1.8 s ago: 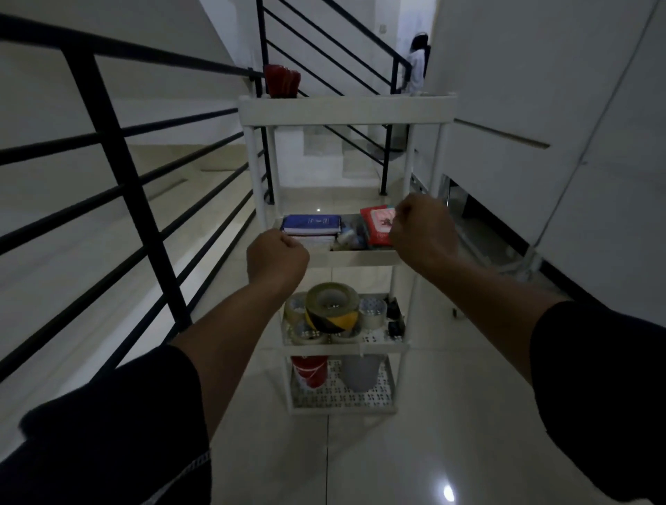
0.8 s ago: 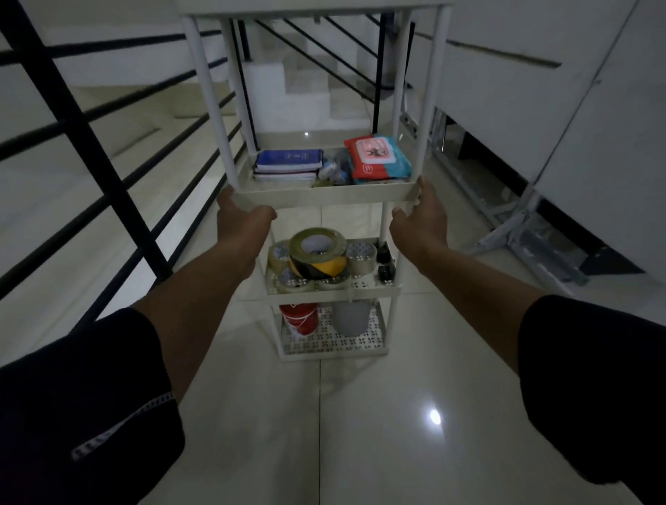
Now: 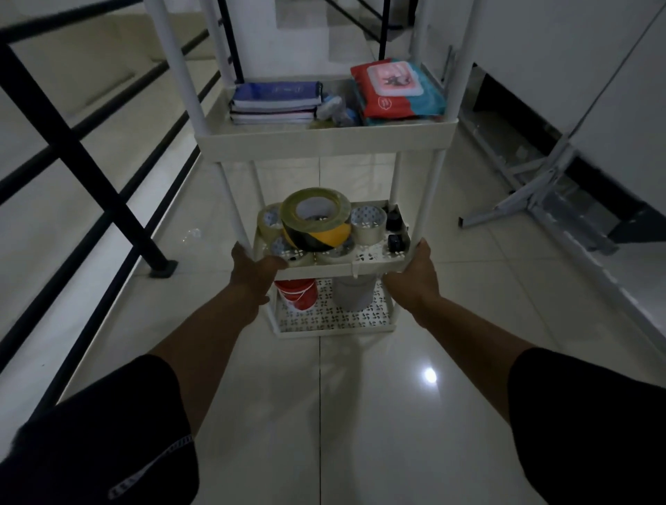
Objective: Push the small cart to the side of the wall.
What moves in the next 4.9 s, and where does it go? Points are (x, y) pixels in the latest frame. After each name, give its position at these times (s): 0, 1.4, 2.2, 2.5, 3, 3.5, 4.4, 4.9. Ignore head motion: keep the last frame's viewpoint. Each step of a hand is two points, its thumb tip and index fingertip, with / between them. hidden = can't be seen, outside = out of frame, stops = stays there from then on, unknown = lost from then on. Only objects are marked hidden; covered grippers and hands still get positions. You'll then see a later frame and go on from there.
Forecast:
left hand: (286, 263)/(240, 244) (292, 95)/(312, 127) unknown
right hand: (381, 277)/(413, 241) (459, 93)/(446, 82) unknown

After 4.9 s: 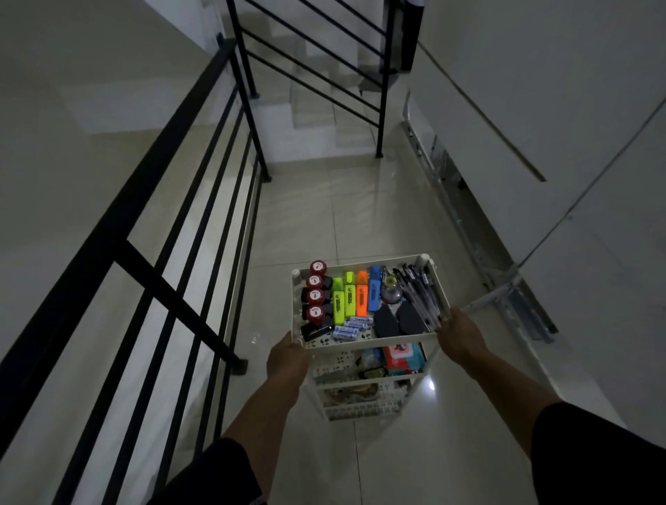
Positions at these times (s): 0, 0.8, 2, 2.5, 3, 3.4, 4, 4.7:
white four-tier plastic cart: (366, 350) (373, 347) (393, 340) (406, 340) (418, 344) (426, 351) (432, 346) (446, 347)
left hand: (296, 344)/(298, 331) (306, 335)/(314, 321) (332, 276)/(342, 267) (352, 253)/(366, 249) (380, 237)/(394, 236) (404, 230)/(417, 234) (417, 226)/(430, 231) (417, 235)/(426, 233)
right hand: (441, 320)/(441, 320) (452, 322)/(449, 327) (454, 338)/(455, 337) (452, 339)/(448, 342) (437, 340)/(438, 340) (430, 334)/(433, 336) (443, 323)/(474, 341) (495, 321)/(500, 312)

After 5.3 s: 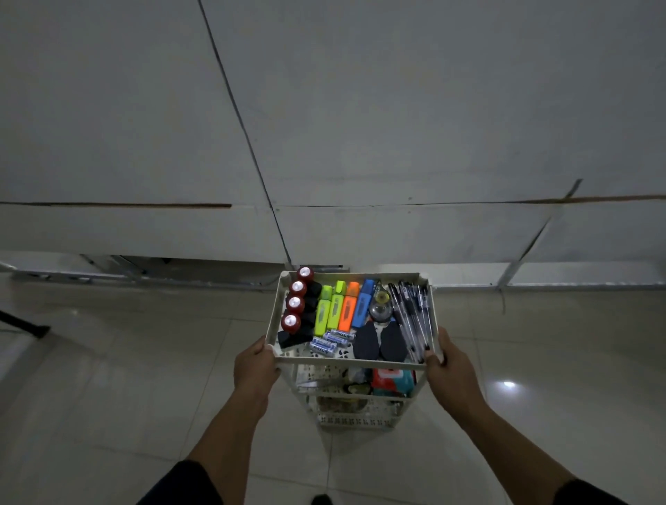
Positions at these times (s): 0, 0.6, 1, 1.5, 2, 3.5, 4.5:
white four-tier plastic cart: (356, 364) (351, 343) (342, 331) (339, 315) (358, 293) (360, 264) (358, 247)
left hand: (273, 353)/(281, 338) (281, 305)/(293, 296) (278, 288)/(289, 280) (273, 293)/(278, 284) (292, 292)/(295, 281) (300, 234)/(314, 225) (304, 241)/(307, 236)
right hand: (427, 352)/(438, 328) (415, 362)/(441, 340) (402, 352)/(429, 332) (407, 312)/(418, 293) (421, 266)/(413, 259) (409, 276)/(430, 264) (418, 226)/(413, 214)

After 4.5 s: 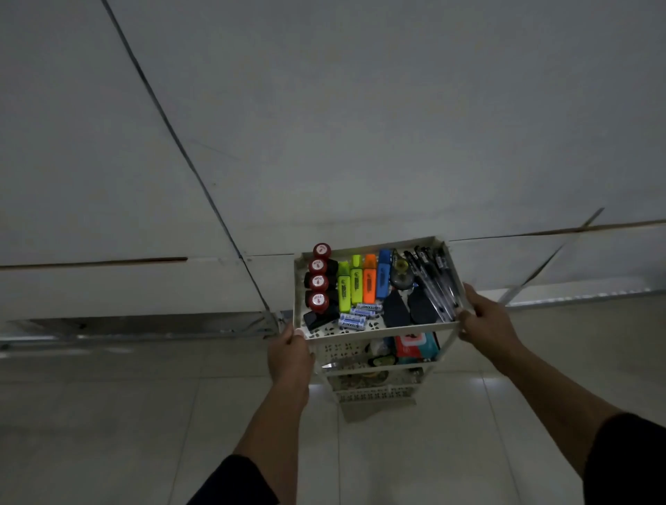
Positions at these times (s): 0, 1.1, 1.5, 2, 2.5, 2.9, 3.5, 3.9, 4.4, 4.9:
white four-tier plastic cart: (376, 340) (389, 322) (387, 316) (380, 311) (383, 299) (391, 297) (390, 299) (388, 298) (388, 310) (388, 310)
left hand: (299, 334)/(299, 322) (330, 293)/(342, 278) (323, 268)/(331, 252) (311, 269)/(315, 259) (317, 270)/(314, 261) (331, 265)/(329, 254) (328, 269)/(327, 257) (332, 272)/(339, 281) (369, 239)/(376, 250) (404, 235)/(415, 257)
right hand: (456, 310)/(447, 292) (485, 301)/(479, 278) (468, 298)/(478, 275) (461, 279)/(458, 259) (460, 247)/(449, 231) (475, 250)/(464, 229) (475, 255)/(467, 235) (475, 257)/(466, 244) (484, 220)/(478, 215) (612, 196)/(586, 176)

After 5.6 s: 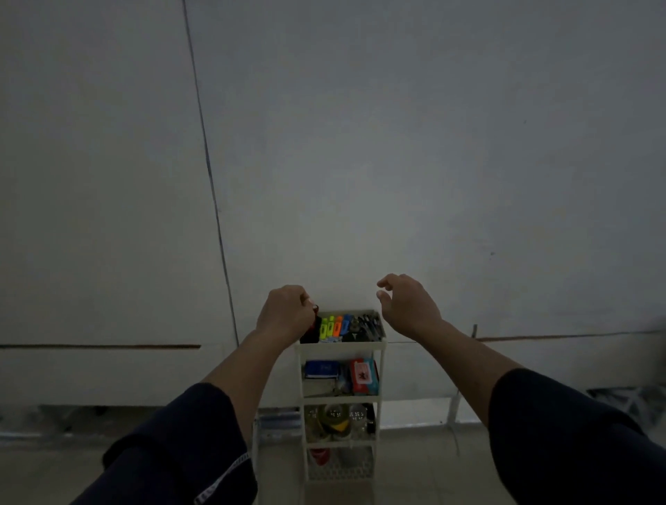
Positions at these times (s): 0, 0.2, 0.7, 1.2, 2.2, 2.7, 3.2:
left hand: (305, 299)/(307, 307) (307, 304)/(309, 312) (297, 312)/(293, 306) (307, 352)/(291, 349) (312, 370)/(295, 364) (317, 407)/(315, 398) (316, 402)/(310, 396)
right hand: (380, 289)/(380, 282) (386, 298)/(385, 290) (385, 308)/(389, 294) (395, 356)/(402, 342) (372, 382)/(387, 363) (374, 418)/(378, 392) (374, 415)/(380, 392)

